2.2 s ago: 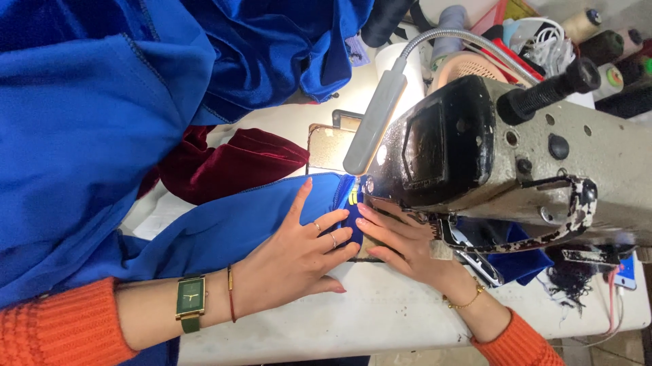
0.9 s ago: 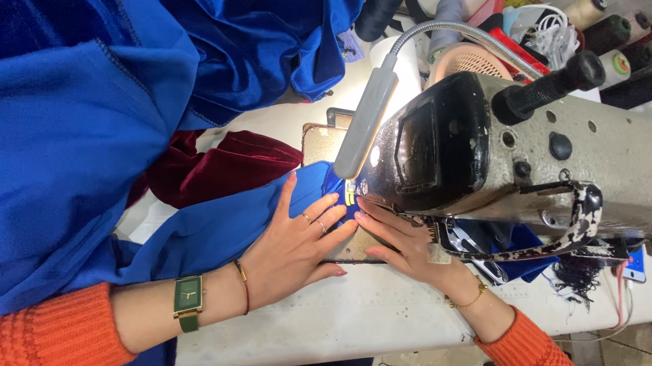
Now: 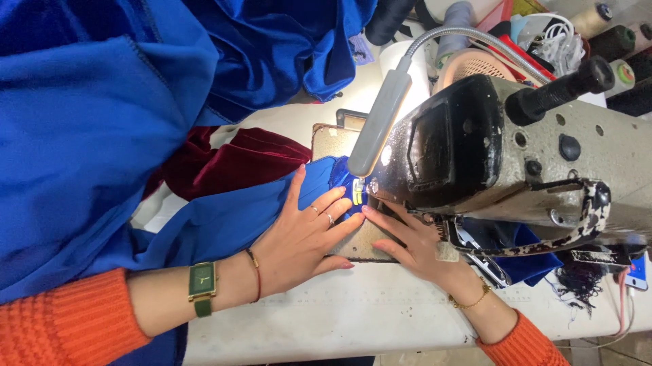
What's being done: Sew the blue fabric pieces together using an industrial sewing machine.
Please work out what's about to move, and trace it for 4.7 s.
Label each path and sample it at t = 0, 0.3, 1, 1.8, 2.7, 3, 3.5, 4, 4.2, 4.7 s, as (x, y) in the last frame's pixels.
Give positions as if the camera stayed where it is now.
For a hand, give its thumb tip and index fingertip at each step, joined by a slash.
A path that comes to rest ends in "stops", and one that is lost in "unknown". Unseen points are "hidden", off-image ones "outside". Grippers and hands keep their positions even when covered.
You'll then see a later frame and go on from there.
blue velvet garment with sleeve: (107, 168) (115, 167) (122, 139) (127, 135) stops
left hand: (354, 265)/(361, 216) (361, 234)/(367, 203) (357, 171)/(349, 157) (365, 160)/(334, 172) (348, 167)/(348, 167) (342, 167)/(347, 166) (348, 169)/(348, 156) (369, 161)/(365, 141) (368, 160)/(360, 143) (366, 161)/(357, 147)
right hand: (377, 241)/(366, 211) (374, 222)/(368, 194) (362, 189)/(376, 181) (369, 175)/(370, 159) (373, 173)/(374, 160) (365, 182)/(370, 166) (375, 173)/(376, 161) (372, 179)/(374, 164) (367, 181)/(372, 162) (367, 180)/(373, 169)

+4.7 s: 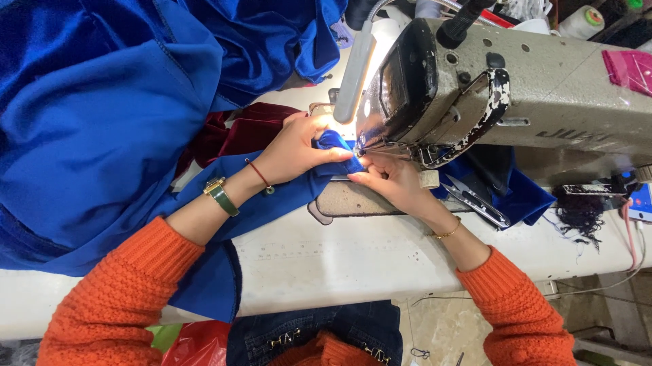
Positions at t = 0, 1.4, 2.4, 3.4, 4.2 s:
blue velvet garment with sleeve: (127, 158) (123, 168) (123, 178) (128, 170) (130, 181)
left hand: (346, 155)/(338, 144) (349, 251)/(349, 208) (348, 266)/(352, 225) (343, 250)/(349, 210) (339, 246)/(345, 206)
right hand: (355, 174)/(359, 163) (360, 221)/(354, 217) (380, 233)/(363, 202) (373, 235)/(356, 201) (374, 231)/(359, 203)

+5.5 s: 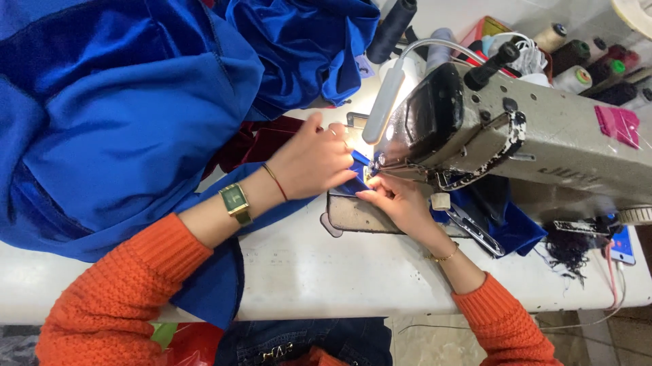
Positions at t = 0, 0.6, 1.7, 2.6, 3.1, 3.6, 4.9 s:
blue velvet garment with sleeve: (143, 153) (147, 155) (155, 152) (162, 152) (179, 148) (180, 148) (176, 141)
left hand: (357, 174)/(342, 163) (353, 184)/(358, 173) (347, 185)/(331, 174) (346, 175)/(335, 168) (366, 193)/(350, 179) (365, 182)/(365, 172) (375, 204)/(368, 187)
right hand: (362, 193)/(368, 191) (370, 184)/(373, 193) (369, 181)/(365, 178) (377, 175)/(376, 198) (367, 187)/(372, 173) (370, 187)/(374, 191) (360, 189)/(371, 173)

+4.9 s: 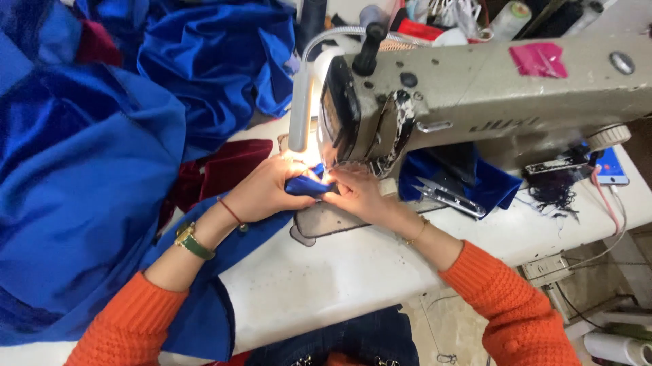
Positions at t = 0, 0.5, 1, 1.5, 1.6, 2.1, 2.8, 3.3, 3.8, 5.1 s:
blue velvet garment with sleeve: (107, 203) (104, 201) (105, 201) (99, 208) (96, 207) (96, 208) (92, 198) (86, 208) (109, 220) (129, 214)
left hand: (323, 206)/(315, 190) (313, 194)/(313, 183) (304, 191)/(296, 187) (306, 188)/(295, 184) (314, 199)/(299, 189) (328, 188)/(326, 165) (330, 223)/(319, 208) (324, 267)/(318, 224) (330, 271)/(330, 226) (337, 256)/(335, 216)
right hand: (320, 190)/(323, 172) (325, 190)/(324, 181) (327, 189)/(324, 172) (326, 186)/(329, 182) (327, 185)/(328, 183) (326, 196)/(330, 182) (332, 215)/(329, 209) (333, 231)/(322, 231) (342, 222)/(325, 204) (362, 237)/(341, 208)

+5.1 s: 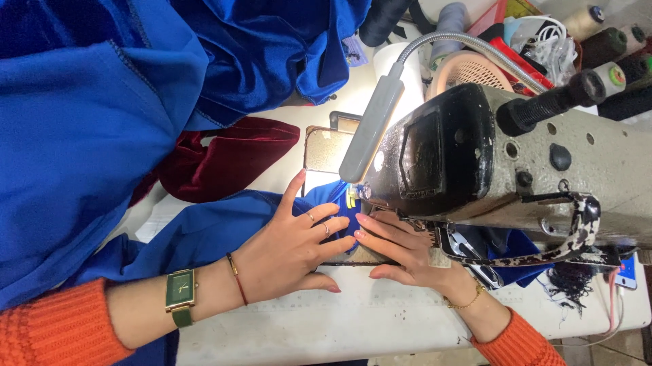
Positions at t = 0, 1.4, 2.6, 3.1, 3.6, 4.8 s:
blue velvet garment with sleeve: (102, 171) (96, 172) (110, 138) (103, 134) (99, 131) (119, 125)
left hand: (341, 289)/(351, 242) (347, 248)/(351, 219) (327, 167)/(326, 164) (329, 168)/(340, 165) (338, 187)/(336, 165) (364, 190)/(355, 175)
right hand: (373, 275)/(358, 232) (368, 252)/(363, 214) (356, 184)/(364, 161) (360, 180)/(360, 170) (368, 178)/(364, 170) (360, 199)/(369, 182)

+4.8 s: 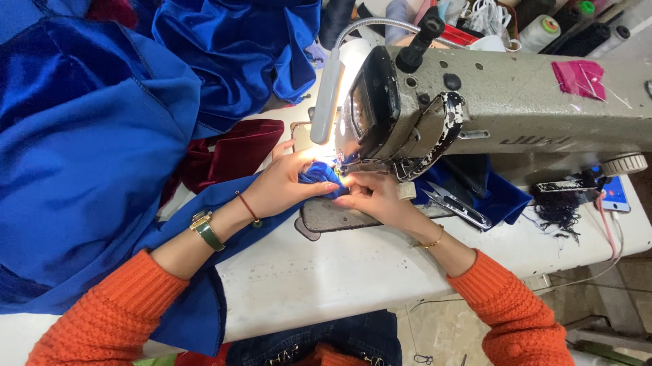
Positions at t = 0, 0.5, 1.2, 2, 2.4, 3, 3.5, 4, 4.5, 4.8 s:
blue velvet garment with sleeve: (112, 178) (115, 187) (122, 199) (122, 198) (125, 196) (129, 194) (131, 199) (111, 215) (115, 220) (134, 221)
left hand: (334, 191)/(325, 179) (341, 239)/(340, 204) (337, 282)/(339, 232) (331, 261)/(341, 225) (333, 256)/(340, 220) (332, 250)/(337, 216) (332, 243)/(337, 212) (333, 241)/(336, 216) (329, 235)/(338, 214) (329, 228)/(319, 221)
right hand: (338, 200)/(343, 183) (353, 224)/(346, 222) (368, 227)/(351, 221) (364, 222)/(350, 204) (361, 220)/(348, 198) (360, 223)/(349, 202) (361, 223)/(350, 203) (361, 225)/(354, 203) (340, 229)/(343, 213) (349, 217)/(350, 224)

